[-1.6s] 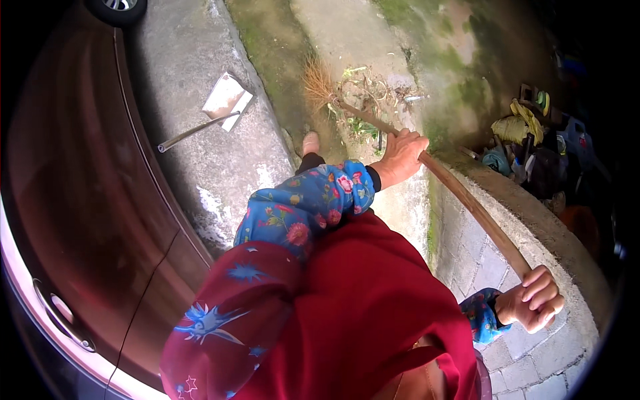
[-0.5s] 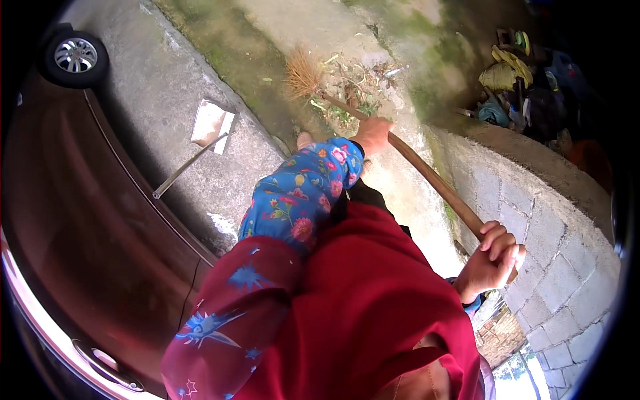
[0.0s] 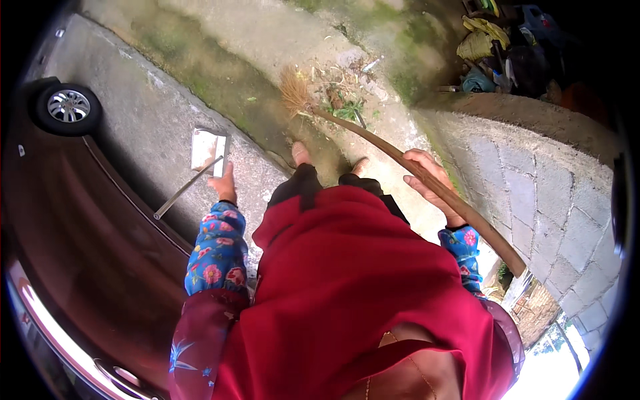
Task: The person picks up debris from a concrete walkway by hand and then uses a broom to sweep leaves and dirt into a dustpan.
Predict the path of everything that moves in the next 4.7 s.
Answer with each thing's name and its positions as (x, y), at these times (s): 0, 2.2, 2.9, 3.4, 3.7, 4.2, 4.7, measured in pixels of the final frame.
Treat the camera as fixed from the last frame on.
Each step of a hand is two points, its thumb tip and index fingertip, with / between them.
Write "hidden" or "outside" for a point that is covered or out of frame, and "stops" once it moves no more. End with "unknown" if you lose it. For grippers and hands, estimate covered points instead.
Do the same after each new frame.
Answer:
straw broom with wooden handle: (400, 158) (380, 159) (409, 159) (411, 180) (432, 184) (438, 181) (453, 162)
long-handled metal dustpan: (208, 154) (225, 160) (255, 187) (322, 200) (345, 208) (364, 221) (371, 192)
left hand: (233, 163)/(216, 172) (171, 223)/(182, 221) (206, 281)/(218, 275) (264, 291)/(273, 284) (293, 280)/(299, 277) (324, 277)/(327, 276) (343, 245)/(344, 248)
right hand: (409, 178)/(408, 165) (377, 166)/(370, 156) (399, 158)/(390, 146) (395, 175)/(387, 169) (426, 190)/(416, 176) (430, 185)/(420, 173) (446, 164)/(434, 158)

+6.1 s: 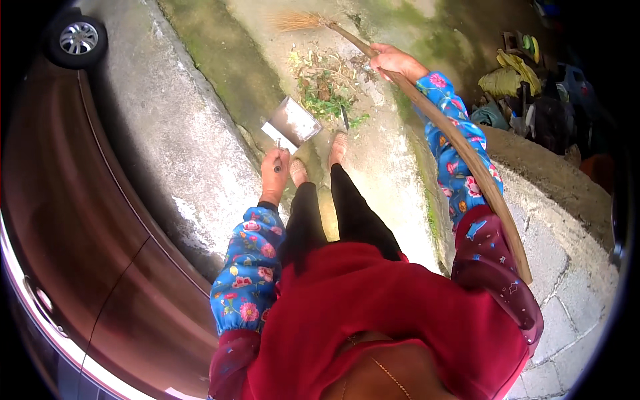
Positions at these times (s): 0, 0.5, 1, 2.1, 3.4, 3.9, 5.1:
straw broom with wooden handle: (400, 80) (435, 133) (444, 146) (380, 222) (413, 147) (384, 209) (363, 237)
long-handled metal dustpan: (290, 125) (297, 124) (303, 125) (280, 137) (285, 129) (286, 139) (297, 143)
pile of leaves and debris: (328, 84) (334, 95) (342, 99) (300, 129) (296, 120) (295, 134) (297, 123)
left hand: (288, 153)/(285, 158) (290, 147)/(287, 153) (303, 141)/(297, 147) (289, 148)/(286, 153) (292, 147)/(287, 154) (291, 154)/(285, 159) (275, 162)/(268, 163)
right hand: (375, 69)/(370, 57) (434, 141)/(424, 121) (438, 148)/(436, 133) (376, 230)/(370, 213) (410, 160)/(406, 141) (385, 224)/(382, 200) (363, 252)/(360, 243)

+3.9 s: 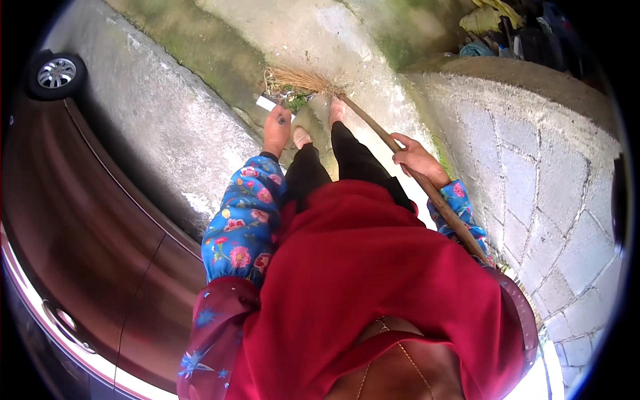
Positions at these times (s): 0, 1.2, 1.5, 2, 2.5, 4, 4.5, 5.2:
straw broom with wooden handle: (392, 146) (377, 183) (355, 182) (401, 154) (383, 172) (392, 172) (378, 153) (399, 118)
left hand: (288, 112)/(283, 118) (274, 123)/(267, 125) (277, 124)/(271, 126) (274, 127)/(270, 129) (276, 127)/(271, 131) (278, 125)/(275, 128) (278, 127)/(274, 132) (282, 123)/(279, 125)
right hand: (396, 160)/(388, 139) (380, 199)/(376, 190) (363, 196)/(359, 190) (396, 164)/(395, 146) (382, 184)/(380, 164) (392, 182)/(391, 162) (378, 160)/(375, 142) (400, 124)/(394, 104)

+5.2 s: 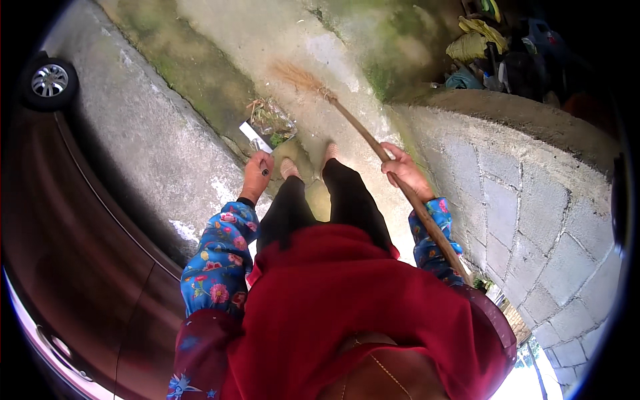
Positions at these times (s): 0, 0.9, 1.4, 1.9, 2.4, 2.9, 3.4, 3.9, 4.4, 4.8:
straw broom with wooden handle: (384, 158) (383, 9) (390, 66) (362, 59) outside (384, 62) (358, 51) (369, 94) (339, 18) (376, 74)
long-handled metal dustpan: (265, 130) (261, 116) (258, 119) (252, 122) (254, 120) (256, 128) (266, 139) (281, 170) (282, 182) (278, 164)
pile of leaves and debris: (271, 121) (267, 106) (263, 110) (257, 112) (259, 110) (260, 118) (267, 128) (281, 161) (282, 173) (279, 155)
left hand: (270, 159)/(267, 161) (249, 169)/(244, 169) (256, 170)/(251, 170) (253, 164)/(251, 166) (248, 168)/(248, 169) (235, 168)/(242, 169) (239, 249)/(248, 246) (264, 261)/(272, 257) (268, 257)/(272, 249) (265, 242)/(269, 233)
right hand: (384, 165)/(380, 144) (384, 14)/(375, 7) (399, 70)/(385, 58) (362, 60)/(349, 53) outside (392, 67)/(375, 56) (360, 55)/(343, 43) (367, 102)/(350, 92) (329, 21)/(322, 14) (381, 82)/(371, 76)

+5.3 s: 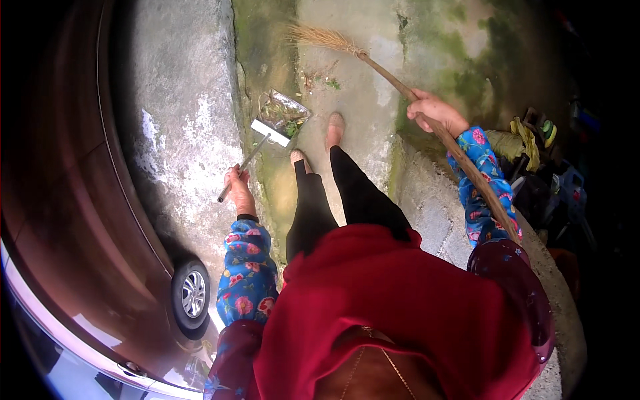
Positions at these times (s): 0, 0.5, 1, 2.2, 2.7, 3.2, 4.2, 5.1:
straw broom with wooden handle: (416, 102) (421, 151) (376, 211) (367, 208) (410, 179) (419, 148) (402, 106) outside
long-handled metal dustpan: (279, 122) (272, 125) (274, 131) (271, 135) (277, 130) (277, 129) (271, 112) (268, 104)
pile of leaves and debris: (283, 113) (277, 117) (279, 123) (276, 128) (283, 122) (283, 122) (277, 103) (273, 97)
left hand: (230, 169)/(236, 168) (233, 159)/(239, 161) (240, 145)/(244, 152) (241, 152)/(244, 157) (242, 151)/(245, 156) (248, 152)/(249, 156) (253, 182)/(243, 185) (230, 190)/(231, 192)
right hand: (414, 108)/(408, 98) (425, 165)/(421, 140) (374, 221)/(372, 201) (365, 214)/(365, 190) (402, 185)/(405, 165) (408, 158)/(411, 140) (408, 112)/(397, 92) outside

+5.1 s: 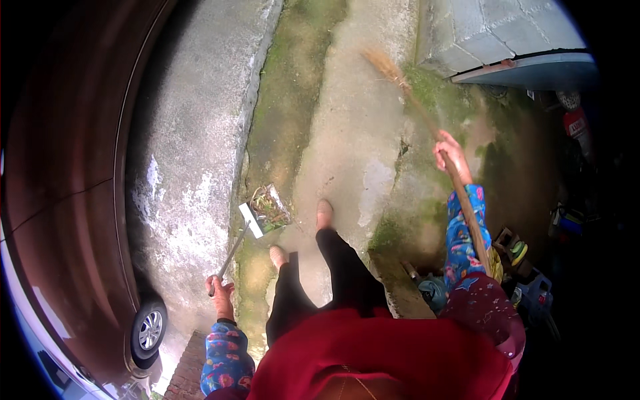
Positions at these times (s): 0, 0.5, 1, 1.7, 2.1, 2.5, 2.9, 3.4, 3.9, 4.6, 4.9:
straw broom with wooden handle: (440, 145) (394, 201) (394, 198) (325, 240) (364, 272) (328, 329) (380, 300) (328, 340) (303, 348) (308, 356) (328, 362)
long-handled metal dustpan: (263, 213) (265, 212) (259, 225) (250, 259) (254, 271) (255, 271) (258, 274) (250, 286) (238, 302) (236, 323) (242, 326)
pile of leaves and debris: (269, 208) (271, 206) (266, 220) (254, 254) (257, 265) (259, 266) (261, 269) (254, 283) (240, 299) (239, 322) (245, 325)
left hand: (214, 277)/(214, 276) (219, 269)/(218, 263) (234, 255)/(236, 254) (209, 283)/(217, 280) (212, 295)/(219, 294) (223, 288)/(230, 285) (221, 297)/(227, 294) (223, 304)/(228, 302) (228, 313)/(233, 316) (232, 333)/(235, 333) (230, 330)/(234, 334)
right hand: (439, 144)/(438, 130) (395, 212)/(391, 190) (388, 199)/(391, 180) (310, 238)/(310, 217) (356, 281)/(356, 256) (328, 337)/(327, 318) (373, 302)/(380, 284) (327, 349)/(331, 332) (302, 356)/(304, 340) (306, 361)/(309, 346) (326, 368)/(329, 354)

